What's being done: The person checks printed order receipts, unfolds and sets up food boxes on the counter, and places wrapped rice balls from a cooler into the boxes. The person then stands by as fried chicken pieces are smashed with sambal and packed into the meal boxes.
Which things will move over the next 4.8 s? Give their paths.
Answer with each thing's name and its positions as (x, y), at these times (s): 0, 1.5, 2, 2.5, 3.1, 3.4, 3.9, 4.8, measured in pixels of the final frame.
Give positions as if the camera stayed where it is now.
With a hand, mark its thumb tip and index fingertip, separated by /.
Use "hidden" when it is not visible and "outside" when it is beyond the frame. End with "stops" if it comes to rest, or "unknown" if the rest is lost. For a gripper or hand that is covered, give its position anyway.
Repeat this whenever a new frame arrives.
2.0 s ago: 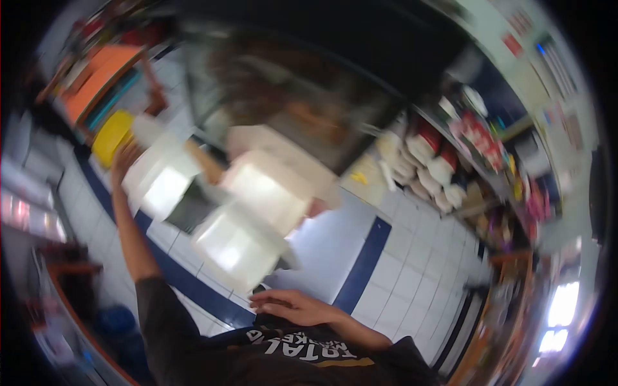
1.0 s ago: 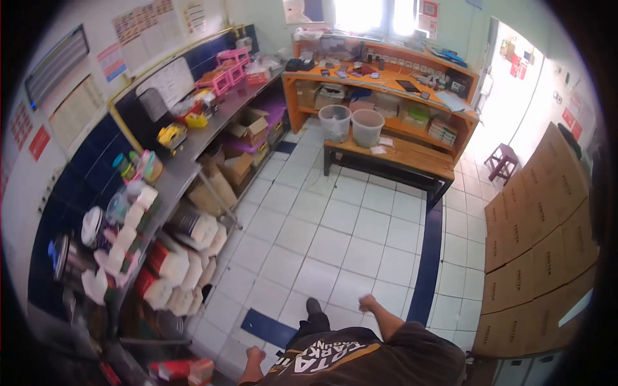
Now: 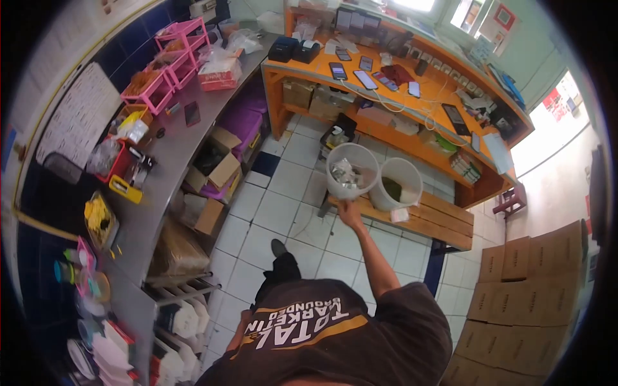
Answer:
printed order receipt: hidden (310, 37) (311, 38) (311, 36) (312, 31) (312, 31) (313, 29) (312, 20)
left hand: (252, 309)/(255, 309) (293, 51)/(296, 50) (298, 49)/(305, 46) (303, 46)/(306, 44) stops
right hand: (340, 205)/(340, 202) (335, 56)/(339, 54) (322, 40)/(322, 41) (320, 35)/(320, 37) (321, 30)/(322, 30) (321, 29)/(323, 29) (321, 27)/(324, 26) (322, 20)/(324, 19)

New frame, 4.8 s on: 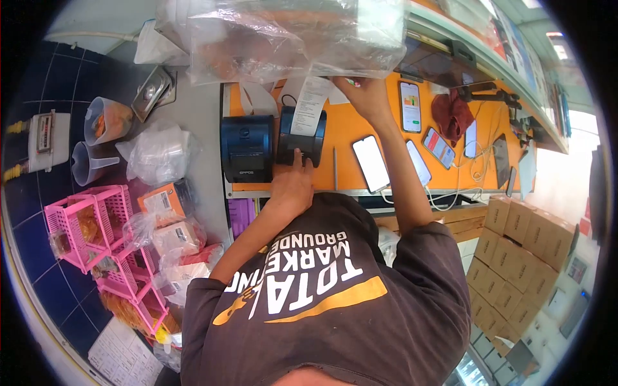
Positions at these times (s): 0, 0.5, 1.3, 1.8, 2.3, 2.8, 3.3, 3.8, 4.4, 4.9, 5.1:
printed order receipt: (311, 102) (346, 185) outside outside outside outside outside outside stops
left hand: (311, 189)/(306, 161) (308, 194)/(306, 167) outside outside outside outside outside outside outside stops
right hand: (334, 76)/(337, 64) (379, 212)/(374, 203) outside outside (344, 342)/(342, 340) outside outside outside outside outside outside

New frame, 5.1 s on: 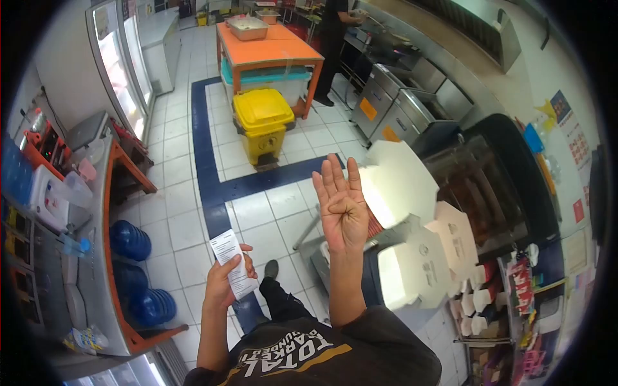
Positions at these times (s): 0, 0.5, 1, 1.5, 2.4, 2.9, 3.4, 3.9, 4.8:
printed order receipt: (234, 263) (222, 147) (237, 112) (239, 107) (242, 109) (232, 109) (228, 113) (228, 108) (222, 112)
left hand: (239, 255)/(249, 249) (232, 141)/(233, 128) (244, 118)/(246, 95) (246, 108)/(249, 88) (227, 94)/(257, 97) (215, 94)/(244, 94) (212, 98)/(239, 95) (213, 93)/(238, 91) (207, 98)/(232, 94)
right hand: (331, 206)/(348, 158) (303, 107)/(317, 77) (317, 90)/(338, 63) (328, 76)/(349, 53) (325, 86)/(332, 96) (307, 92)/(315, 101) (318, 85)/(328, 98) (347, 75)/(352, 90) (329, 82)/(338, 94)

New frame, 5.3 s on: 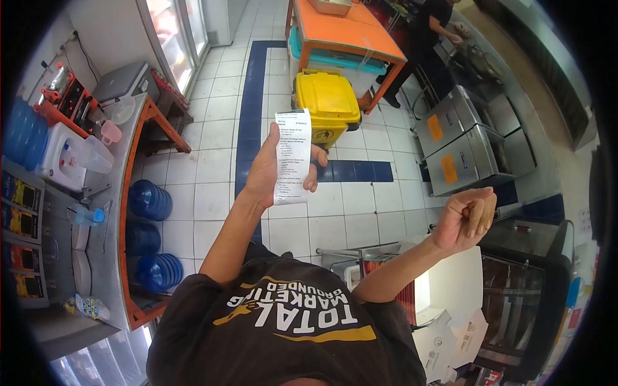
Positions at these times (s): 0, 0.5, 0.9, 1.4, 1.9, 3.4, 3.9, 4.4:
printed order receipt: (292, 156) (276, 159) (295, 216) (316, 369) outside (556, 317) hidden hidden
left hand: (273, 124)/(313, 131) (254, 130)/(293, 141) (287, 173)/(323, 199) (333, 349)/(337, 372) outside (554, 317)/(551, 315) unknown
right hand: (490, 201)/(484, 226) (430, 134)/(433, 149) (380, 238)/(369, 256) (297, 365)/(300, 364) outside (566, 315)/(567, 313) unknown

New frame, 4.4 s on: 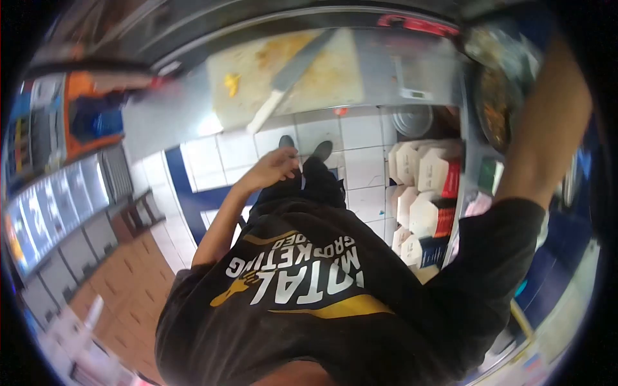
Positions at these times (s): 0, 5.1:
left hand: (293, 163)/(298, 154) (173, 118)/(173, 102)

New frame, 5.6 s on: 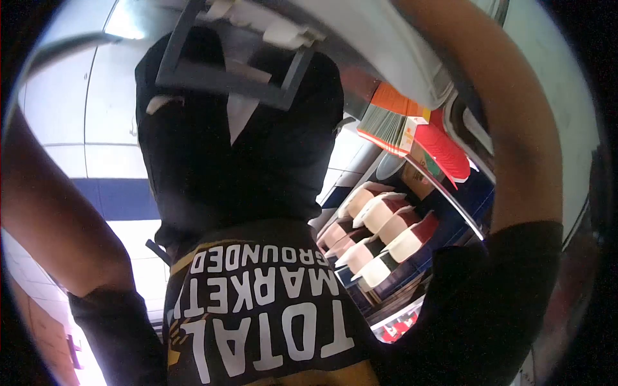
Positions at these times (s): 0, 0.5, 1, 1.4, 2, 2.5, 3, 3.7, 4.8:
white wrapped rice ball: hidden hidden (395, 312) (401, 382) (410, 355) (430, 328) (431, 303) stops
white wrapped rice ball: hidden hidden (442, 378) (437, 385) (439, 357) (450, 324) (452, 319) (421, 316) (412, 319)
white wrapped rice ball: hidden hidden outside outside (444, 357) (457, 320) (460, 316) (446, 331) (385, 325)
white wrapped rice ball: hidden hidden outside outside (454, 357) (467, 316) (470, 312) (454, 328) (400, 320)

